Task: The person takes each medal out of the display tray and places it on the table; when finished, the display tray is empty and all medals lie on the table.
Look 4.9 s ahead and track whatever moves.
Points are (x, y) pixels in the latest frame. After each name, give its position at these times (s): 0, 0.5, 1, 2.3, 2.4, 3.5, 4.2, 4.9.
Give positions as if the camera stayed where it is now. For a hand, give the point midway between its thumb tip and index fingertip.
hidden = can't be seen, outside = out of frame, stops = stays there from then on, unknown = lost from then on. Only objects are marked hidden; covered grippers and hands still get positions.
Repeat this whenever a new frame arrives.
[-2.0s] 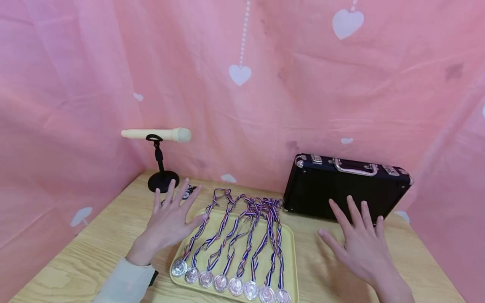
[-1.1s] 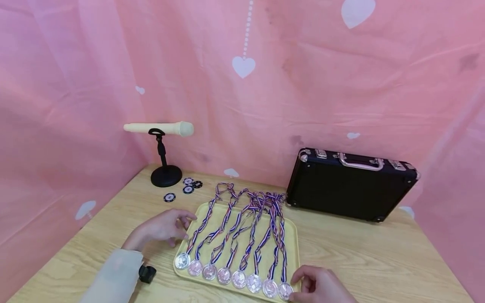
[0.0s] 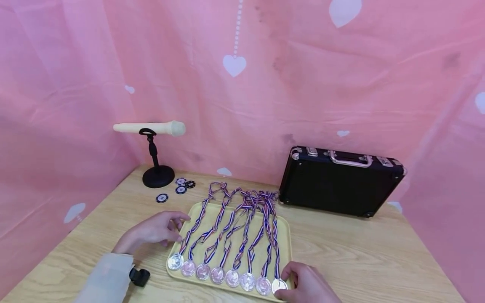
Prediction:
silver medal with striped ribbon: (279, 287) (279, 286) (280, 275) (313, 259) (314, 259) (312, 277) (313, 282) (313, 282)
right hand: (286, 288) (286, 287) (287, 275) (319, 260) (320, 261) (318, 278) (310, 271) (273, 287)

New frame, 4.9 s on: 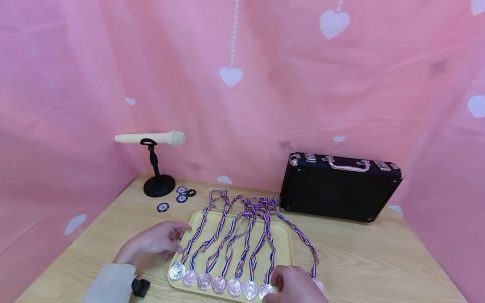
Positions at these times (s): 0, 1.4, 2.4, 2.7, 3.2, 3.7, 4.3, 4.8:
silver medal with striped ribbon: (266, 292) (275, 279) (315, 219) (334, 208) (348, 247) (333, 283) (329, 288) (330, 290)
right hand: (276, 294) (283, 278) (324, 217) (342, 207) (357, 246) (339, 283) (337, 291) (337, 294)

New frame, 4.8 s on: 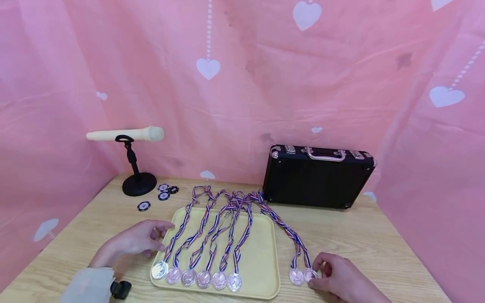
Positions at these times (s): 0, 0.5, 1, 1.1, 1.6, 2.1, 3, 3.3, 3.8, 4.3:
silver medal with striped ribbon: (234, 282) (234, 282) (234, 282) (235, 281) (244, 275) (246, 272) (273, 227) (284, 204) (311, 202) (327, 239)
right hand: (317, 278) (291, 268) (247, 280) (246, 280) (251, 277) (256, 273) (275, 229) (288, 207) (316, 203) (333, 243)

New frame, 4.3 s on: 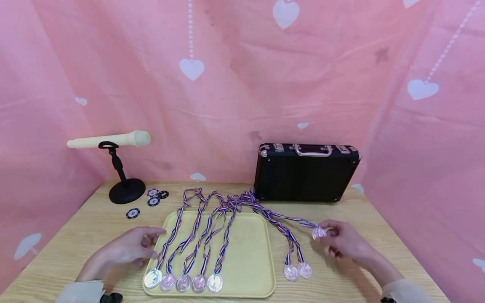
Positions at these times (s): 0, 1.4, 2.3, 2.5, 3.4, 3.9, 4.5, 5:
silver medal with striped ribbon: (319, 233) (315, 264) (316, 269) stops
silver medal with striped ribbon: (214, 283) (214, 283) (214, 283) (214, 283) (227, 275) (232, 271) (242, 253) (257, 233)
right hand: (324, 236) (323, 268) (316, 263) (288, 265) (234, 274) (238, 271) (247, 255) (261, 232)

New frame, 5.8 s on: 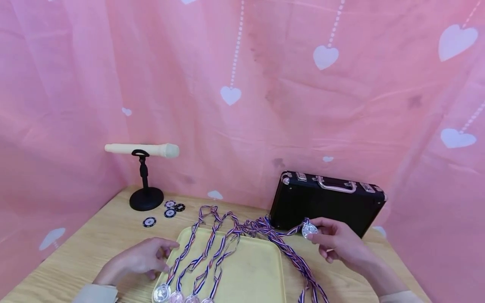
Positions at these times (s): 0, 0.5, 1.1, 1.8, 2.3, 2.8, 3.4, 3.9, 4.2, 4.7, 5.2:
silver medal with striped ribbon: (309, 231) (333, 226) (353, 244) (355, 291) outside outside outside stops
right hand: (314, 232) (340, 228) (359, 245) (360, 294) outside outside outside outside outside (268, 282) outside

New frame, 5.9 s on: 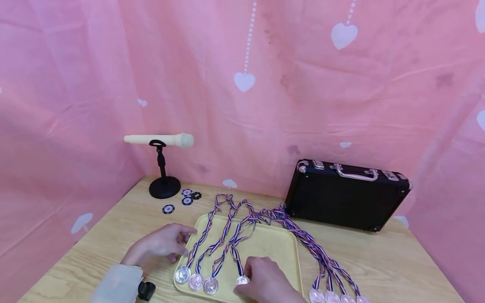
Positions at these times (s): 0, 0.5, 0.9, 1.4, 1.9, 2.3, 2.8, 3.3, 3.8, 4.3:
silver medal with striped ribbon: (242, 283) (254, 277) (267, 263) (297, 245) (316, 240) (339, 221) (373, 215) (385, 256) (379, 292) (379, 301)
right hand: (247, 285) (258, 281) (270, 265) (297, 247) (318, 242) (343, 223) (379, 217) (391, 259) (383, 294) (385, 302)

